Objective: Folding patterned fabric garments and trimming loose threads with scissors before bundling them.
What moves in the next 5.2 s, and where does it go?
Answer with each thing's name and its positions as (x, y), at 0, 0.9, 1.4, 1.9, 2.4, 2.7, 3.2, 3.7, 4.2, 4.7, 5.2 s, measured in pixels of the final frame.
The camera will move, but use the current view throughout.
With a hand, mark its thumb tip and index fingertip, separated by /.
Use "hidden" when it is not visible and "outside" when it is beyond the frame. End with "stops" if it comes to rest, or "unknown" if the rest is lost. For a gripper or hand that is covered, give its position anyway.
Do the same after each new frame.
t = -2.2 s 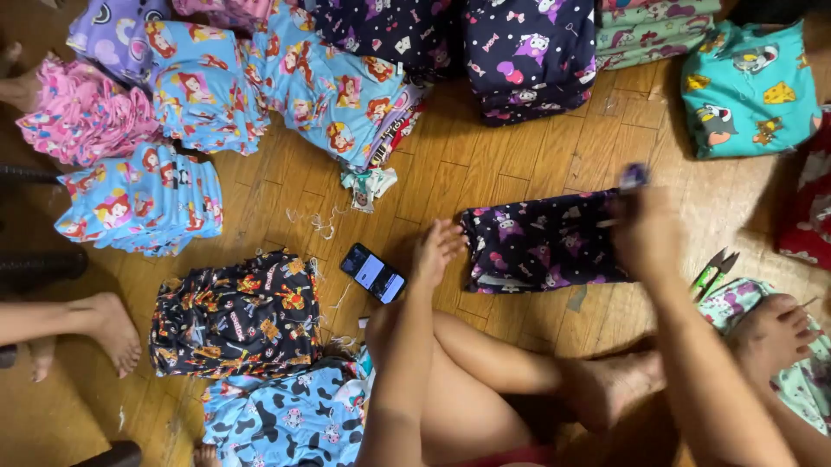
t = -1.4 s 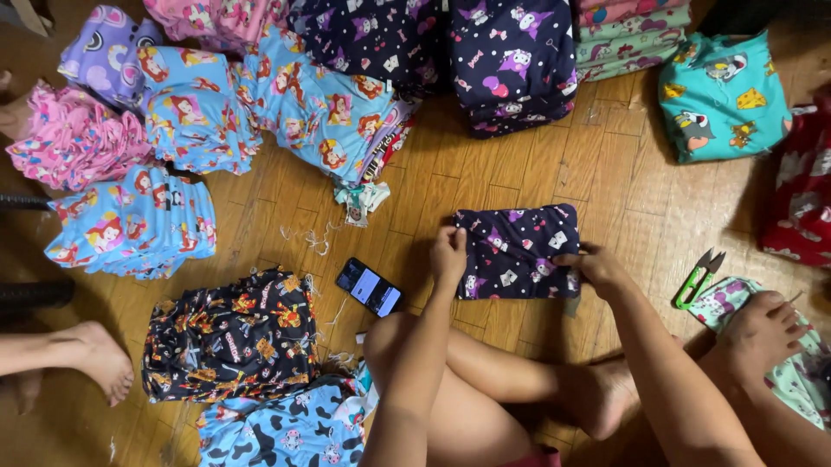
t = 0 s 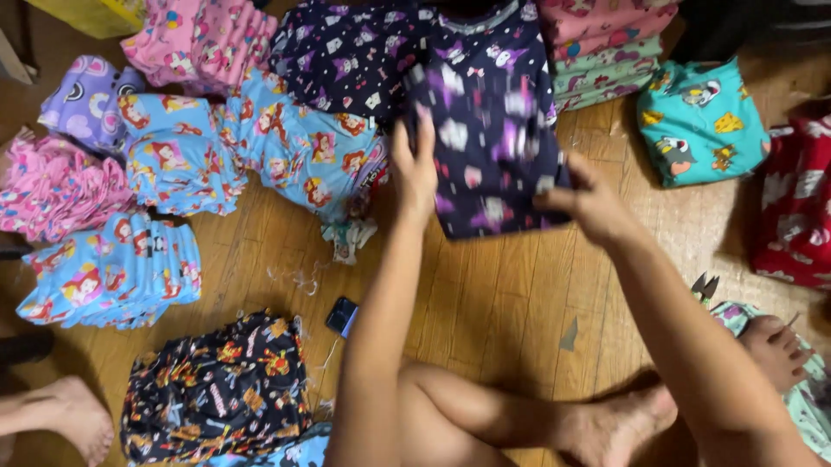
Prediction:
navy cartoon-print shirt: (491, 149) (490, 63) (520, 121) stops
navy cartoon-print shirt: hidden hidden outside outside (529, 378) (528, 366) (521, 361) outside outside outside outside
green thread snips: (702, 291) (702, 291) (702, 291) (702, 291) (702, 291) (717, 333) (651, 324) (660, 375) outside outside outside
left hand: (430, 120)/(425, 119) (526, 87)/(513, 50) (497, 275)/(476, 252) (476, 330)/(473, 317) (504, 355)/(499, 338) (454, 332)/(453, 325) (584, 396)/(601, 389) (598, 405)/(600, 406) outside outside outside
right hand: (526, 206)/(534, 168) (566, 129)/(570, 110) outside outside (676, 269)/(700, 275) (699, 335)/(737, 336) (662, 319)/(663, 326) (636, 448)/(631, 398) outside outside outside

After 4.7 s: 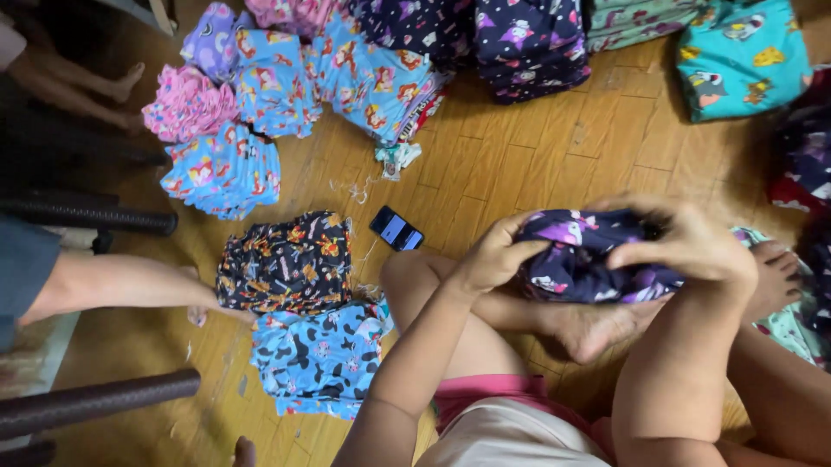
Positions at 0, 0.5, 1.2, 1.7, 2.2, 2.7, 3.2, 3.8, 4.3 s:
navy cartoon-print shirt: (595, 257) (576, 251) (504, 242) stops
green thread snips: (678, 190) (677, 203) (577, 185) (590, 186) (584, 194) (596, 189) (564, 190) (536, 211) (537, 212)
left hand: (545, 247)/(561, 223) (517, 258)/(517, 258) (514, 214)/(505, 188) (495, 201)/(493, 207) (482, 214)/(475, 200) (480, 243)/(481, 225) (503, 216)/(478, 198) (500, 207)/(480, 196) (501, 217)/(477, 192)
right hand: (613, 267)/(597, 214) (638, 213)/(633, 193) (542, 189)/(548, 175) (551, 187)/(556, 159) (539, 203)/(549, 183) (575, 183)/(580, 167) (524, 189)/(533, 169) (509, 220)/(514, 195) (514, 214)/(516, 202)

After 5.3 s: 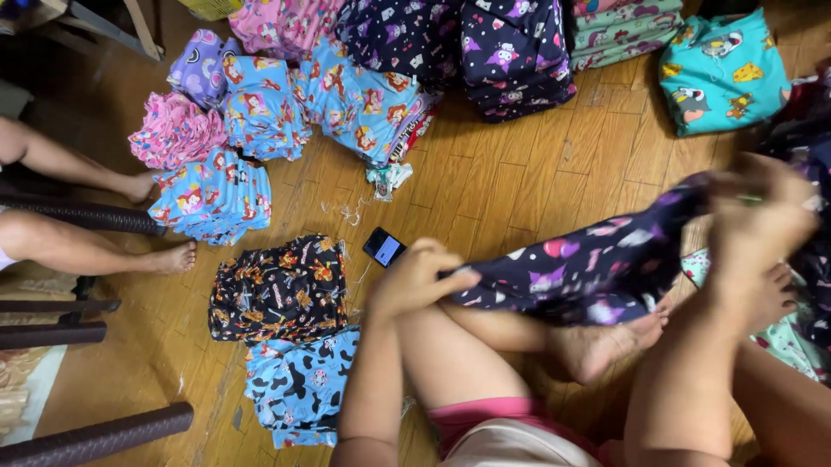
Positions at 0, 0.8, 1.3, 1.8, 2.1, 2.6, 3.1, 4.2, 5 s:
navy cartoon-print shirt: (584, 266) (566, 278) (548, 262) (544, 260) (507, 273) (477, 263) (483, 257) (534, 215) (509, 218)
green thread snips: (745, 198) (679, 213) (620, 215) (599, 199) (577, 202) (540, 207) (522, 223) (686, 261) (686, 261)
left hand: (471, 283)/(457, 289) (503, 300)/(496, 286) (507, 258)/(502, 239) (521, 259)/(506, 276) (446, 234)/(495, 224) (468, 223)/(433, 186) (491, 233)/(450, 180) (439, 214)/(441, 210) (386, 192)/(383, 191)
right hand: (722, 182)/(754, 156) (645, 224)/(648, 210) (582, 216)/(574, 223) (574, 196)/(571, 206) (515, 223)/(510, 227) (518, 216)/(527, 183) (504, 233)/(511, 212) (627, 235)/(634, 252) (635, 210)/(640, 214)

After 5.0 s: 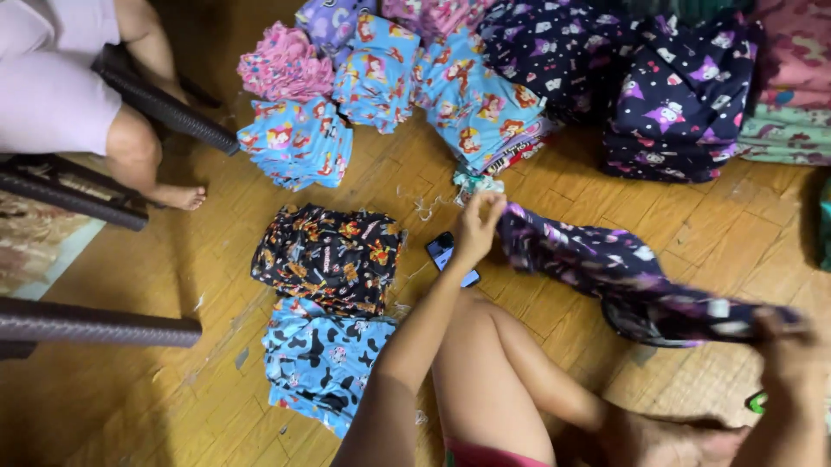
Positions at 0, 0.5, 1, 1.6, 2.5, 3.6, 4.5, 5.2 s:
navy cartoon-print shirt: (617, 275) (663, 340) (718, 353) (803, 265) (677, 269) stops
navy cartoon-print shorts: hidden hidden hidden (574, 30) (574, 30) outside (740, 256) (794, 216)
left hand: (504, 203)/(499, 201) (453, 158)/(460, 172) (501, 213)/(507, 193) (530, 234)/(546, 223) (555, 174)/(558, 178) outside (580, 266)/(586, 243) (638, 178)/(644, 180)

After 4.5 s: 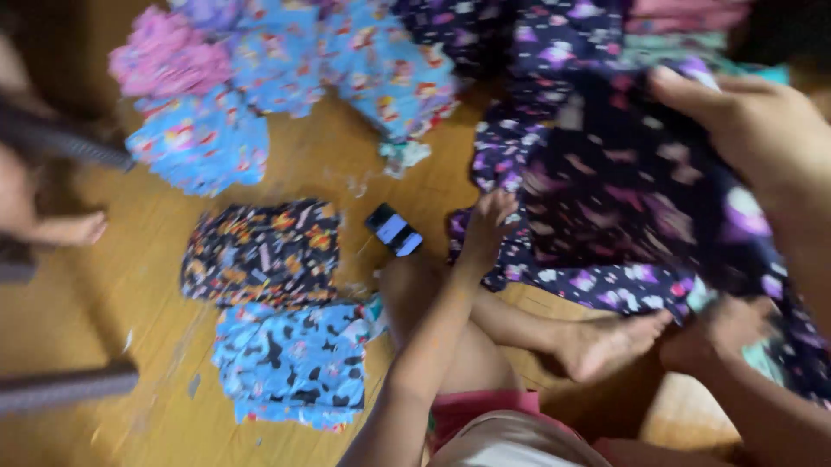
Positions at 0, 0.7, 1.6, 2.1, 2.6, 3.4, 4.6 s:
navy cartoon-print shirt: (545, 270) (545, 270) (605, 195) (610, 165) (595, 178) (589, 158) (621, 180)
navy cartoon-print shorts: (630, 175) (663, 137) (599, 180) (599, 180) (599, 180) (587, 161) hidden
left hand: (506, 216)/(508, 195) (540, 124)/(545, 128) (463, 246)/(452, 244) (461, 182)/(461, 183) (501, 247)/(499, 228) (483, 117)/(479, 111) (517, 188)/(521, 186)
right hand: (661, 85)/(651, 108) outside/(814, 91) (672, 302)/(687, 302) (712, 238)/(719, 234) (642, 240)/(660, 235) (688, 143)/(686, 141) (690, 173)/(715, 170)

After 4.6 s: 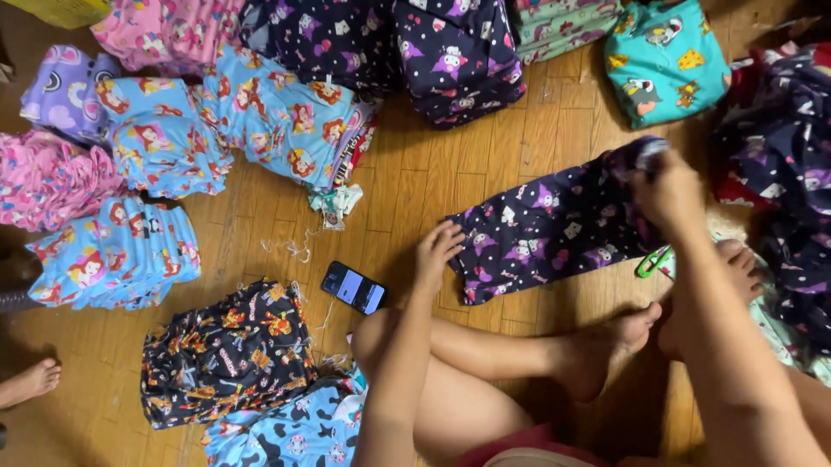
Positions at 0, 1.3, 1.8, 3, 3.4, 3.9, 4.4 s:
navy cartoon-print shirt: (552, 227) (483, 224) (480, 232) (428, 28) (441, 21) stops
left hand: (449, 232)/(453, 224) (422, 205)/(446, 215) (448, 237)/(443, 238) (432, 113)/(423, 57) (426, 70)/(434, 46) (419, 96)/(437, 80) (446, 126)/(451, 73)
right hand: (622, 172)/(646, 163) (506, 287)/(475, 277) (513, 256)/(527, 250) (575, 118)/(575, 110) (700, 159)/(700, 151) (688, 175)/(682, 174) (706, 188)/(701, 184)

